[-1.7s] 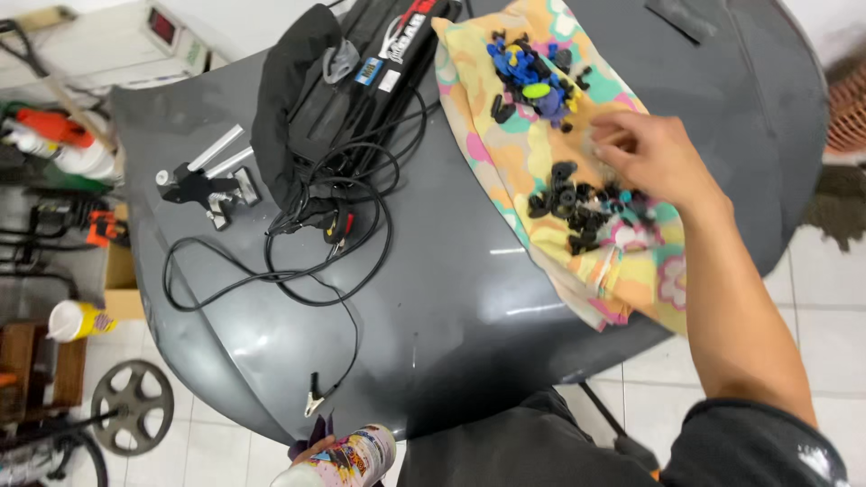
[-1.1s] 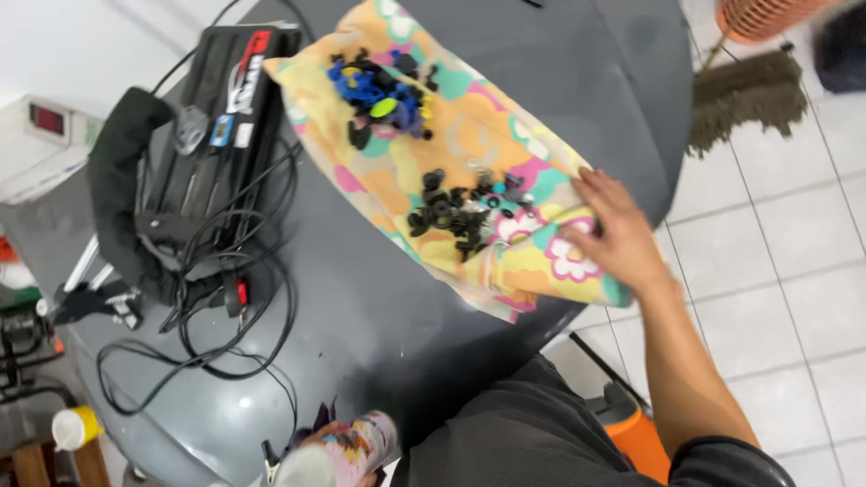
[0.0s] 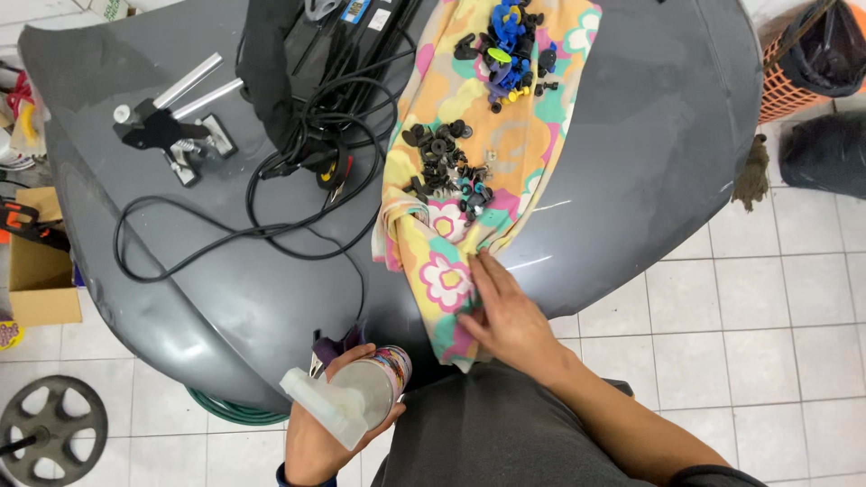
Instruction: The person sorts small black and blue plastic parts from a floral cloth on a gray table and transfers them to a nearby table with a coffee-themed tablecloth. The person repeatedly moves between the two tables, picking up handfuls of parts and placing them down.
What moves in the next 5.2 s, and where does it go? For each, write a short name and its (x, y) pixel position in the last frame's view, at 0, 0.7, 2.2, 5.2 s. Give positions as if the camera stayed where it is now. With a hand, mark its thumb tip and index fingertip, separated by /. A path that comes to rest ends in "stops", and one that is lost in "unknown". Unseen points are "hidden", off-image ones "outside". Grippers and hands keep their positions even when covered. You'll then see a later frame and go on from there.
floral cloth: (480, 162) (469, 141) stops
spray bottle: (359, 392) (607, 306) (692, 22) (692, 22)
purple rag: (338, 346) (508, 269) (583, 169) (588, 151)
left hand: (401, 418)/(371, 354) (586, 365)/(527, 276) (465, 279)/(448, 275) (459, 404)/(456, 399)
right hand: (459, 325)/(472, 262) (593, 348)/(559, 265) (578, 164)/(575, 165) (505, 18)/(496, 15)

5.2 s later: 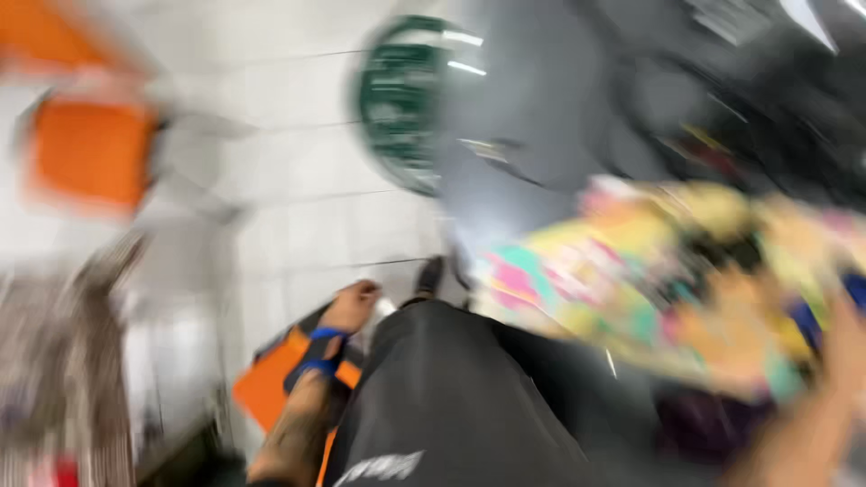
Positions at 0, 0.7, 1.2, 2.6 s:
handful of blue and black plastic parts: hidden outside outside (139, 143)
left hand: (378, 299)/(381, 296) (601, 320)/(599, 313) (520, 297)/(520, 299) (69, 309)/(58, 323)
right hand: (832, 300)/(830, 289) outside outside (127, 147)/(130, 153)

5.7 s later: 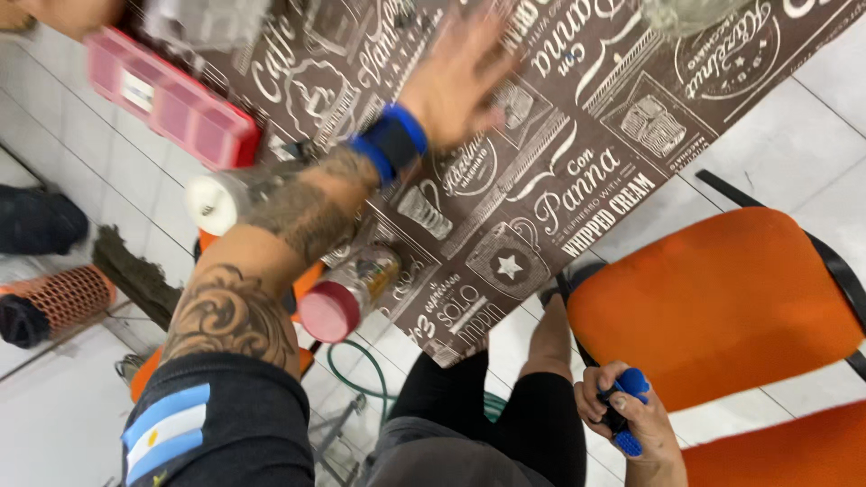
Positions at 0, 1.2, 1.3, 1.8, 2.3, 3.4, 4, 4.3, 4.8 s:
jar with red lid: (349, 295) (349, 295) (349, 295) (349, 295) (349, 295) (392, 174) outside outside hidden
jar with blue lid: (266, 236) (266, 236) (266, 236) (266, 236) (266, 236) (274, 235) (321, 170) (382, 94) hidden
handful of blue and black plastic parts: (622, 409) (450, 227) (444, 228) (420, 217) stops
small washers and metal bits: hidden (434, 74) (434, 74) (406, 36) outside hidden hidden hidden hidden
left hand: (505, 116)/(522, 45) (330, 353)/(334, 330) (338, 356)/(337, 335) (374, 360)/(334, 307) (382, 354)/(346, 297) (325, 263)/(242, 225) (378, 199)/(281, 148) (431, 131)/(347, 61) (276, 423)/(277, 388)
right hand: (615, 401)/(603, 393) (450, 243)/(441, 218) (446, 256)/(436, 217) (435, 140)/(403, 102) (428, 198)/(398, 175) (385, 225)/(383, 126) (477, 11)/outside (459, 205)/(462, 168) (295, 387)/(281, 380)

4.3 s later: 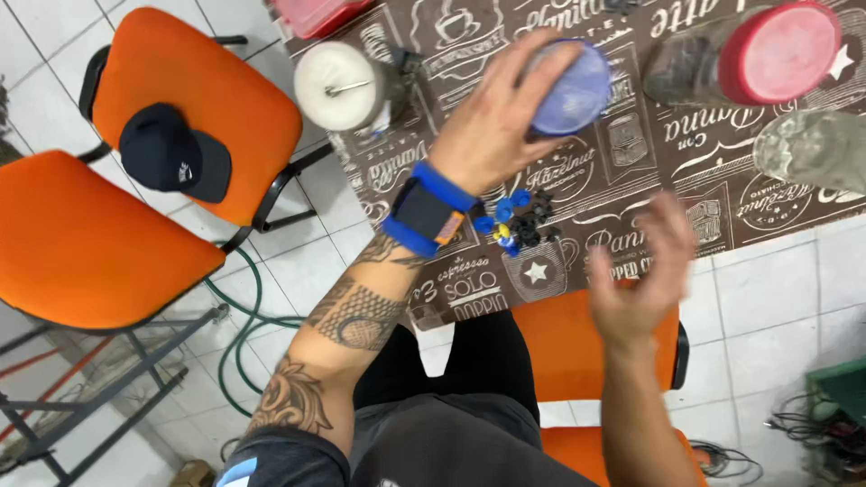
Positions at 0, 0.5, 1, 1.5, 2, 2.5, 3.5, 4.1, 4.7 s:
left hand: (564, 145)/(570, 48) (256, 357)/(252, 314) outside outside outside outside outside outside outside
right hand: (601, 244)/(634, 222) (303, 329)/(289, 317) outside outside outside outside outside outside outside

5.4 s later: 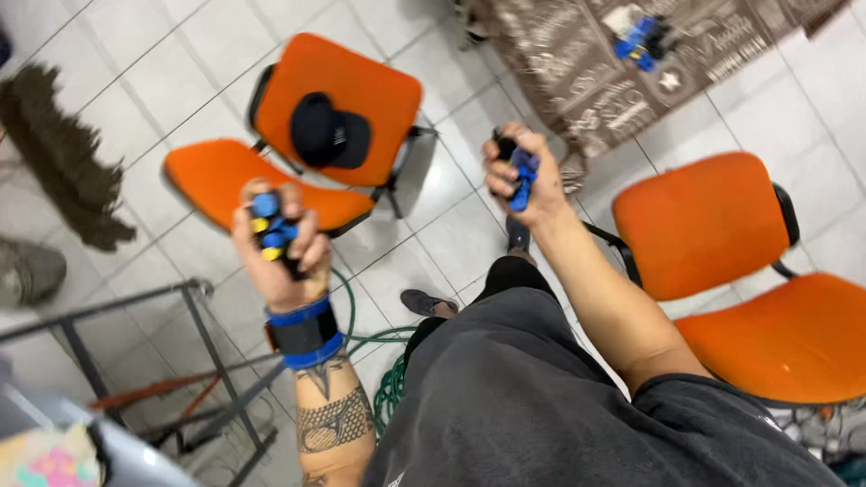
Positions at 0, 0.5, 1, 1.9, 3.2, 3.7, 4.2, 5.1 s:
handful of blue, black and green plastic parts: (517, 170) (651, 59) (644, 47) (638, 44) stops
handful of blue, black and yellow plastic parts: (273, 230) (586, 63) (614, 45) (602, 50) hidden hidden hidden hidden
left hand: (244, 219)/(263, 203) (574, 63)/(582, 63) (613, 59)/(604, 59) (589, 24)/(584, 14) outside outside outside outside
right hand: (516, 142)/(505, 140) (643, 56)/(643, 45) (628, 52)/(630, 45) (677, 5)/(645, 11) outside outside outside outside

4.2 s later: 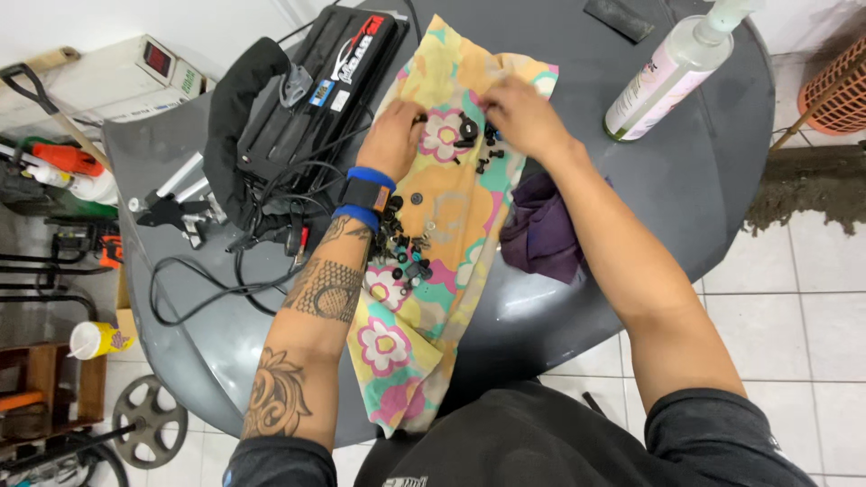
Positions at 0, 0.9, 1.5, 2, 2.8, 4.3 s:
handful of small black plastic parts: (476, 133) (456, 143) (393, 157) (399, 195) (417, 145) outside
left hand: (424, 129)/(428, 124) (462, 139)/(452, 146) (396, 127)/(397, 144) (431, 204)/(416, 198) (426, 142)/(413, 134) outside
right hand: (490, 120)/(483, 117) (503, 129)/(498, 117) (466, 170)/(481, 163) (460, 153)/(464, 148) (447, 157)/(452, 158) outside

